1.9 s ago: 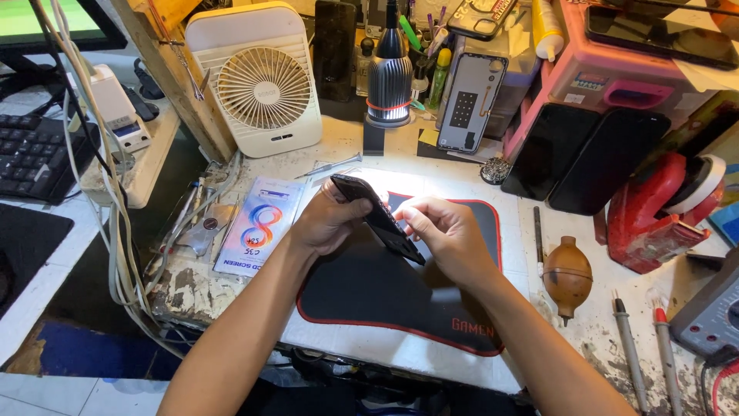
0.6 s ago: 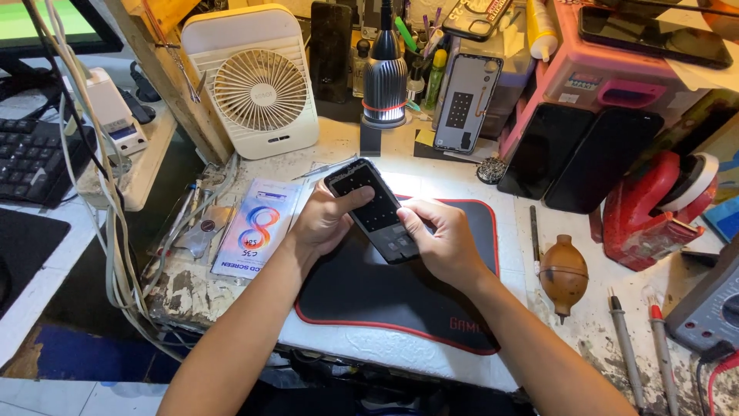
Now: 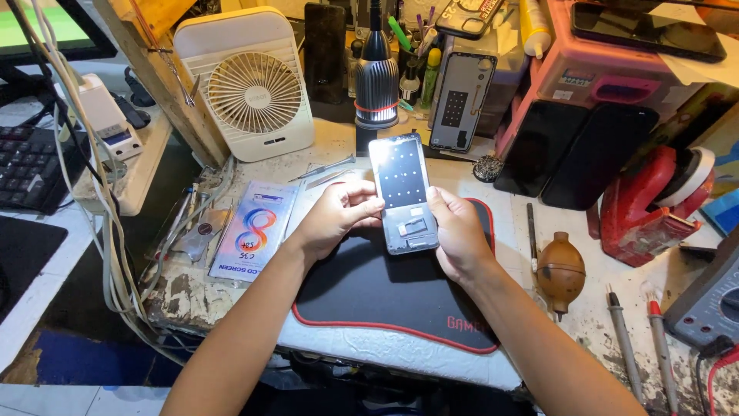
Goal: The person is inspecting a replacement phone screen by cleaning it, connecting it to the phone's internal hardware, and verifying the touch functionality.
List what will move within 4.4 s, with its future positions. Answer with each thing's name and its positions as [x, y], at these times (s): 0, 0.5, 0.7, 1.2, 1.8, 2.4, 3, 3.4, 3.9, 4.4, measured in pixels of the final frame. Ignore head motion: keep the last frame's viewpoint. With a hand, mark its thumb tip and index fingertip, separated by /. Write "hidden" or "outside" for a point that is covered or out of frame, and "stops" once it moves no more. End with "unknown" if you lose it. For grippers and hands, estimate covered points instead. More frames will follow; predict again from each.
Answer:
opened smartphone with exposed battery: [403, 194] [393, 192] [386, 199] [396, 198] [387, 202] [355, 198] [346, 195] [345, 193] [352, 202] [346, 194]
left hand: [395, 200]/[392, 198] [380, 182]/[383, 194] [373, 178]/[374, 200] [371, 185]/[375, 199] [384, 187]/[401, 210] [316, 160]/[383, 166] [316, 159]/[367, 165] [315, 160]/[368, 165] [330, 159]/[378, 164] [314, 161]/[366, 163]
right hand: [426, 190]/[408, 189] [411, 193]/[398, 186] [404, 198]/[391, 193] [422, 186]/[409, 193] [389, 208]/[389, 200] [375, 236]/[364, 222] [386, 234]/[372, 219] [382, 239]/[366, 222] [383, 237]/[367, 210] [380, 240]/[365, 214]

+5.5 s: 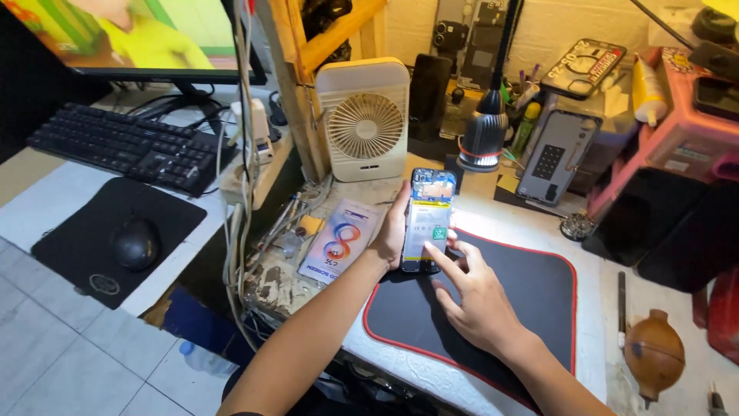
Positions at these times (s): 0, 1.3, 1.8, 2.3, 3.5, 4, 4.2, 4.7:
opened smartphone with exposed battery: [427, 222] [422, 216] [432, 221] [462, 222] [464, 220] [453, 234] [455, 235] [445, 243]
left hand: [406, 180]/[454, 206] [399, 176]/[448, 206] [411, 182]/[452, 197] [461, 176]/[497, 202] [464, 234]/[478, 208] [462, 245]/[470, 222] [444, 220]/[433, 214] [140, 228]/[103, 228]
right hand: [437, 285]/[427, 246] [427, 285]/[422, 243] [444, 264]/[451, 247] [471, 234]/[486, 222] [479, 229]/[474, 226] [471, 242]/[462, 234] [470, 243]/[459, 238] [463, 246]/[456, 247]

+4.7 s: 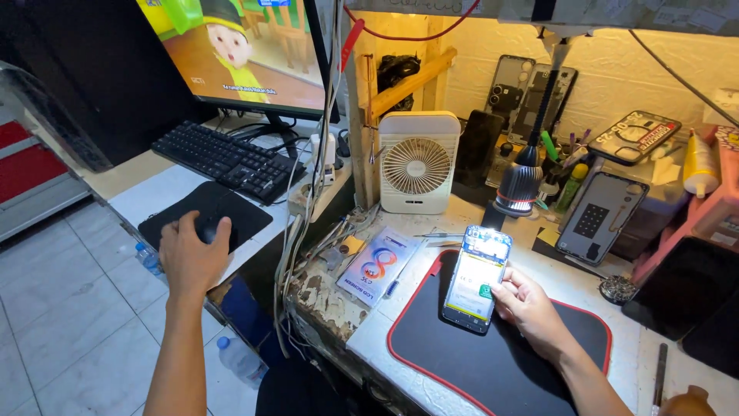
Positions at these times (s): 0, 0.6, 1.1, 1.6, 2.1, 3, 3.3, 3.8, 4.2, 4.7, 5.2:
left hand: [225, 218]/[198, 215] [234, 232]/[207, 220] [238, 233]/[219, 216] [239, 231]/[219, 216] [239, 231]/[218, 216] [237, 232]/[216, 217] [237, 231]/[216, 217] stops

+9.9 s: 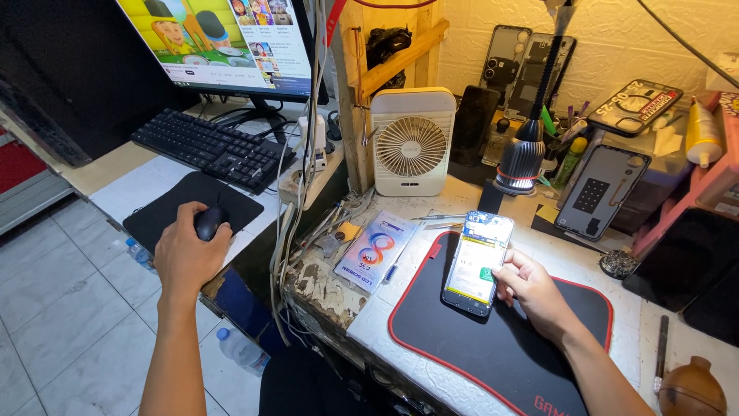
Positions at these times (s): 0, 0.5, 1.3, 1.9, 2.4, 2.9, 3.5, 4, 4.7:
opened smartphone with exposed battery: [477, 265] [476, 264] [477, 264] [478, 263] [477, 264] [477, 264] [477, 264] [478, 264] [506, 245]
left hand: [227, 227]/[205, 213] [226, 227]/[202, 210] [222, 225]/[199, 211] [222, 225]/[197, 211] [225, 224]/[198, 212] [225, 224]/[200, 213] [231, 224]/[189, 200] [232, 224]/[185, 200] [487, 248]/[486, 245]
right hand: [495, 270]/[490, 270] [495, 270]/[491, 270] [496, 270]/[491, 270] [496, 270]/[491, 270] [496, 269]/[490, 270] [496, 269]/[491, 270] [495, 269]/[491, 270] [496, 269]/[490, 269] [519, 253]/[512, 247]

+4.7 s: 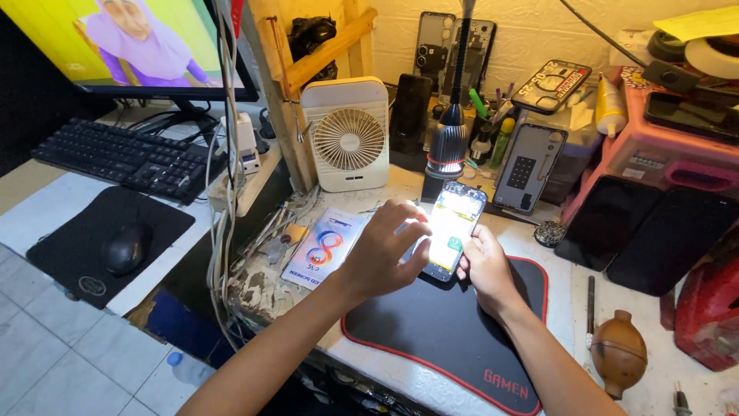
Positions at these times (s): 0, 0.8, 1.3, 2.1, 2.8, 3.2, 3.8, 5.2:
opened smartphone with exposed battery: [450, 231] [446, 230] [438, 230] [438, 232] [436, 233] stops
left hand: [425, 240]/[423, 238] [434, 223]/[432, 194] [426, 209]/[433, 205] [426, 212]/[432, 210] [425, 213]/[431, 212] [425, 211]/[428, 213] [424, 213]/[422, 219] [420, 213]/[423, 218]
right hand: [463, 238]/[456, 232] [466, 233]/[458, 237] [460, 234]/[449, 232] [460, 234]/[448, 236] [458, 233]/[446, 236] [458, 233]/[446, 235] [458, 234]/[447, 240] [451, 235]/[439, 237]

